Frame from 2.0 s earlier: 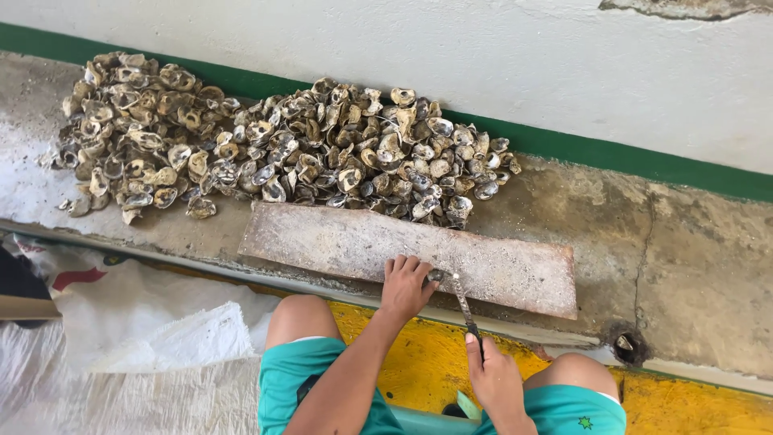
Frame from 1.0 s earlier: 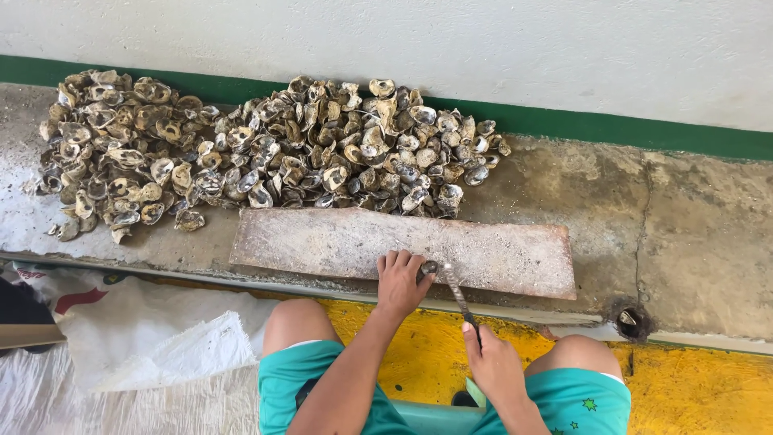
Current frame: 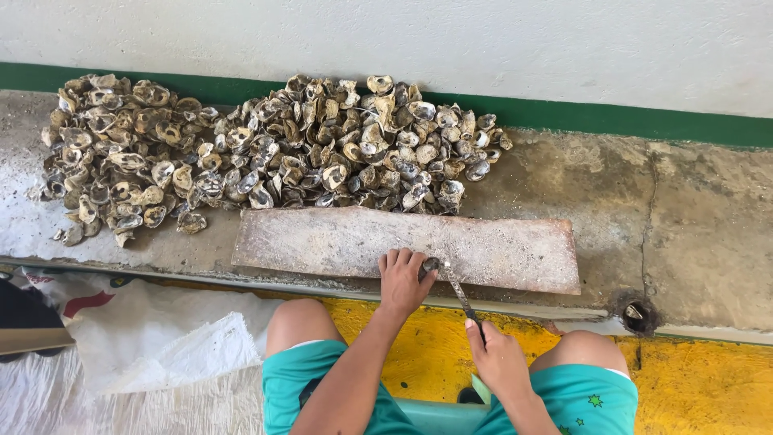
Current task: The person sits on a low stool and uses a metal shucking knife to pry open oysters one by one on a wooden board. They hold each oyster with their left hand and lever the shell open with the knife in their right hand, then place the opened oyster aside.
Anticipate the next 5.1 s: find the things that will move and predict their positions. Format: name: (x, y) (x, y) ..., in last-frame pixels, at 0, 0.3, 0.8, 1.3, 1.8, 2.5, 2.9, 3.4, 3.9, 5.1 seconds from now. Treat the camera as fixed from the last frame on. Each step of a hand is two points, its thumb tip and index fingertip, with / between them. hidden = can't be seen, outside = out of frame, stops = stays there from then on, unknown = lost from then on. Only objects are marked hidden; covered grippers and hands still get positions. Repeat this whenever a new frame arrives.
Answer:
L-shaped metal shucking tool with black handle: (466, 306) (466, 305) (468, 303) (468, 303) (508, 296) (503, 294) stops
small dark oyster shell: (430, 263) (429, 263) (429, 263) (430, 263) (428, 266) (430, 249) (427, 245) hidden hidden hidden
elongated rough oyster shell: hidden hidden hidden hidden hidden hidden hidden hidden (378, 202) (439, 246)
left hand: (434, 273)/(424, 260) (434, 273)/(424, 259) (434, 273)/(424, 259) (434, 273)/(424, 259) (431, 271)/(426, 261) (424, 252)/(420, 249) (420, 249)/(418, 248) (227, 192)/(226, 187) (380, 201)/(373, 212) (433, 262)/(435, 232)
right hand: (469, 325)/(483, 344) (469, 323)/(482, 342) (471, 322)/(483, 339) (471, 322)/(482, 342) (507, 306)/(498, 328) (502, 303)/(494, 326) stops

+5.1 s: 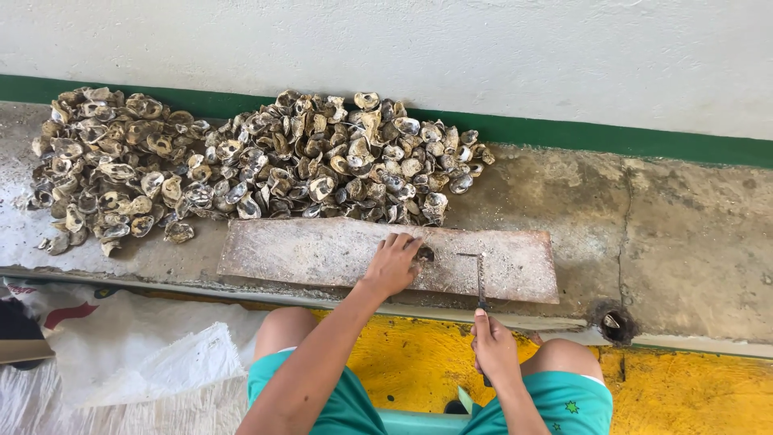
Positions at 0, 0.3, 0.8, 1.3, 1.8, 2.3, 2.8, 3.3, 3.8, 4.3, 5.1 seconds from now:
L-shaped metal shucking tool with black handle: (482, 301) (481, 301) (481, 300) (471, 300) (432, 302) (439, 297) (435, 296) (432, 297) (457, 298) (444, 306) (444, 306)
elongated rough oyster shell: (424, 254) (428, 257) (419, 264) (406, 263) stops
left hand: (417, 270)/(420, 241) (421, 266)/(419, 238) (414, 271)/(406, 252) (404, 274)/(403, 265) (410, 284)/(400, 281) stops
right hand: (480, 312)/(473, 334) (479, 310)/(473, 333) (478, 310)/(472, 334) (468, 315)/(473, 323) (438, 319)/(442, 319) (442, 314)/(444, 312) (440, 314)/(443, 313) (437, 312)/(440, 311) (450, 315)/(454, 327) (448, 323)/(442, 334) (448, 323)/(446, 329)

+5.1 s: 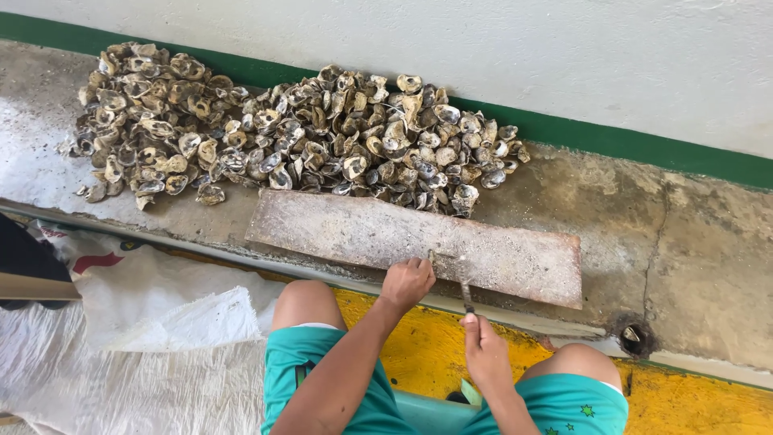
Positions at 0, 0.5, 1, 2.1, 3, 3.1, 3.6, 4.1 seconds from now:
L-shaped metal shucking tool with black handle: (467, 300) (466, 298) (467, 299) (471, 299) (486, 297) (467, 298) stops
right hand: (471, 318)/(466, 323) (470, 316)/(466, 321) (468, 316)/(465, 320) (473, 318)/(467, 324) (487, 316)/(476, 321) (470, 316)/(464, 326) stops

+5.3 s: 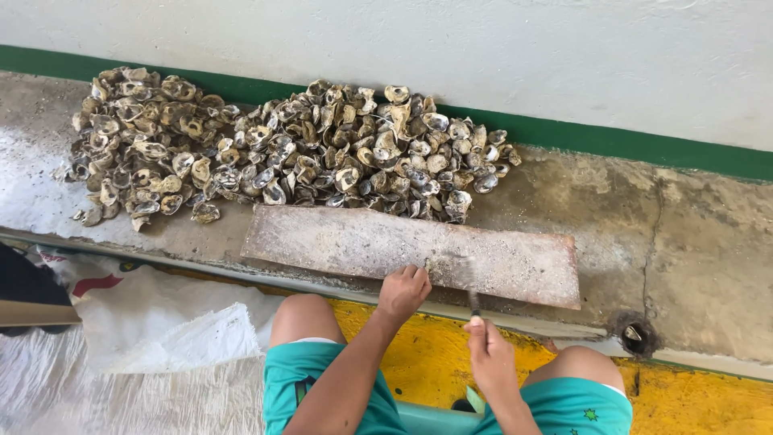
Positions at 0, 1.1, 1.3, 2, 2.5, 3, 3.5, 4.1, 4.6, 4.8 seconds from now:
L-shaped metal shucking tool with black handle: (475, 303) (477, 302) (470, 302) (468, 291) (457, 292) (481, 287) (489, 305) (484, 303) stops
elongated rough oyster shell: (428, 266) (429, 265) (428, 265) (433, 259) (433, 259) (433, 260) (415, 224) (410, 239) (433, 248) (430, 245)
left hand: (427, 278)/(421, 280) (428, 278)/(422, 280) (427, 277)/(422, 278) (425, 267)/(423, 265) (424, 270)/(424, 265) (424, 273)/(425, 264) (416, 241)/(422, 247) (403, 252)/(405, 265) (429, 261)/(426, 266) (426, 254)/(426, 247)
right hand: (474, 323)/(467, 332) (478, 321)/(469, 332) (472, 323)/(465, 331) (466, 304)/(467, 306) (460, 308)/(460, 305) (477, 303)/(471, 294) (475, 309)/(476, 313) (469, 309)/(472, 313) (477, 299)/(470, 307) (474, 301)/(476, 308)

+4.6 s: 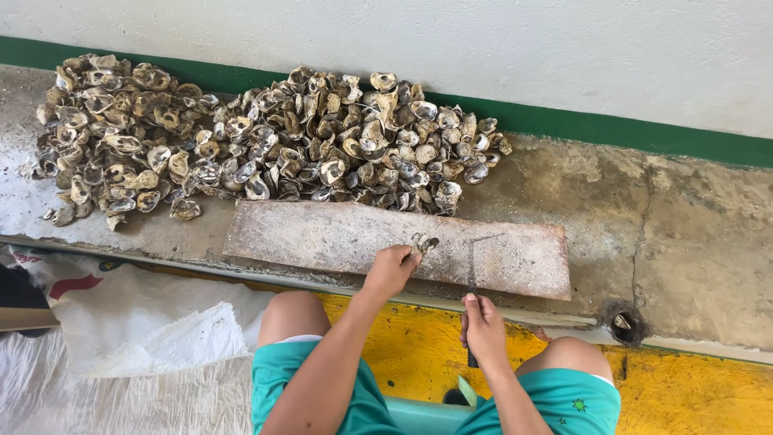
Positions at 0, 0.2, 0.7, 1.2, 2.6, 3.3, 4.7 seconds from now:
elongated rough oyster shell: (424, 245) (421, 242) (414, 256) stops
left hand: (421, 258)/(418, 264) (418, 252)/(417, 244) (402, 265)/(410, 248) (426, 267)/(404, 242) stops
right hand: (470, 296)/(462, 304) (466, 299)/(469, 305) (470, 298)/(466, 305) (464, 304)/(468, 304) (469, 312)/(473, 302) (460, 310)/(467, 301) (460, 308)/(454, 312)

